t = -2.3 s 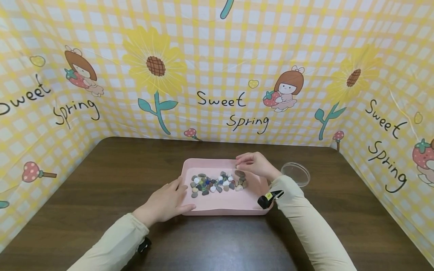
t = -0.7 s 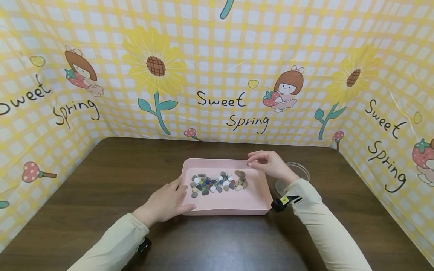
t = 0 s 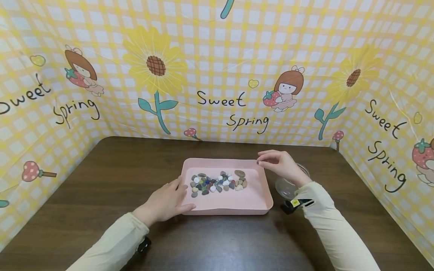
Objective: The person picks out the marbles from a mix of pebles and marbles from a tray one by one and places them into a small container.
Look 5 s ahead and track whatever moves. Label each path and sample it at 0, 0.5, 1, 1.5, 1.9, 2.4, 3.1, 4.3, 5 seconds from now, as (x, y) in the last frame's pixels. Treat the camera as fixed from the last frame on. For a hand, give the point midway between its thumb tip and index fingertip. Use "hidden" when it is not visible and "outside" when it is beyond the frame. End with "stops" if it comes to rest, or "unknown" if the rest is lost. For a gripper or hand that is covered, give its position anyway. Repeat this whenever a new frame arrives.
glass marble: (258, 163) (264, 164) (269, 165) (275, 165) (280, 164) (286, 165) (293, 166) (298, 167) hidden
right hand: (250, 162) (255, 163) (262, 163) (267, 163) (272, 163) (279, 163) (285, 165) (290, 166) (284, 159)

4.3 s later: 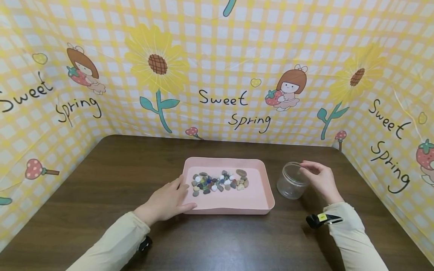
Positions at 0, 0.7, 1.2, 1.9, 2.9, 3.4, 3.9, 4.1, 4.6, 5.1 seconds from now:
right hand: (292, 166) (286, 159) (268, 155) (244, 157) (226, 165) (225, 174) (227, 178) stops

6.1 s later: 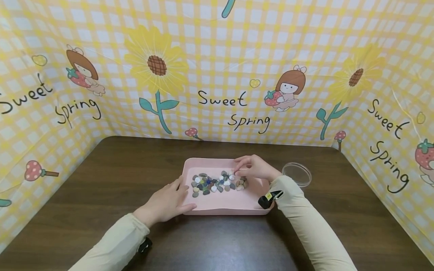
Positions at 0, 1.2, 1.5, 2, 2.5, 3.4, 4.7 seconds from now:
glass marble: (234, 174) (239, 170) (241, 169) (244, 169) (249, 170) (262, 168) (283, 168)
right hand: (228, 173) (233, 168) (235, 167) (238, 168) (243, 168) (255, 167) (276, 166)

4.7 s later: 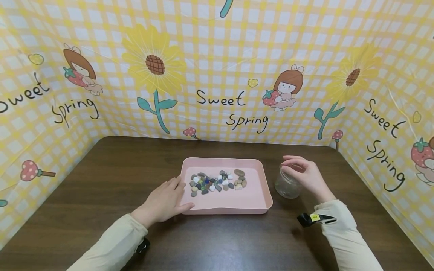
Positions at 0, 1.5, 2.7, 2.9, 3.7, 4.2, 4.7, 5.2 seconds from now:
glass marble: (281, 167) (296, 165) (295, 166) (296, 166) hidden hidden hidden hidden
right hand: (274, 165) (290, 163) (288, 165) (288, 165) (278, 153) (251, 153) (229, 157) (221, 161)

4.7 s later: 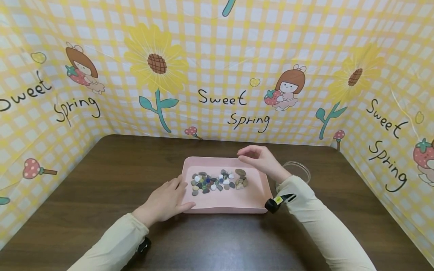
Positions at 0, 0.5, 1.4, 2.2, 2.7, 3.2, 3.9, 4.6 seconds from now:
green glass marble: (226, 176) (226, 176) (226, 176) (226, 176) (225, 176) (225, 176) (224, 171) (226, 166)
right hand: (231, 156) (223, 160) (218, 170) (217, 176) (217, 176) (217, 176) (217, 169) (219, 165)

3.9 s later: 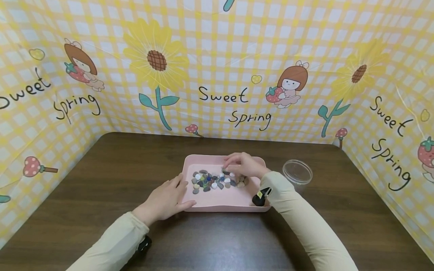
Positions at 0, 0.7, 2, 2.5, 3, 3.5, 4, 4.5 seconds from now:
green glass marble: (225, 169) (227, 165) (236, 164) (241, 164) (248, 164) (258, 163) (267, 163) (277, 164)
right hand: (218, 168) (220, 163) (228, 162) (234, 164) (241, 163) (250, 162) (259, 163) (269, 164)

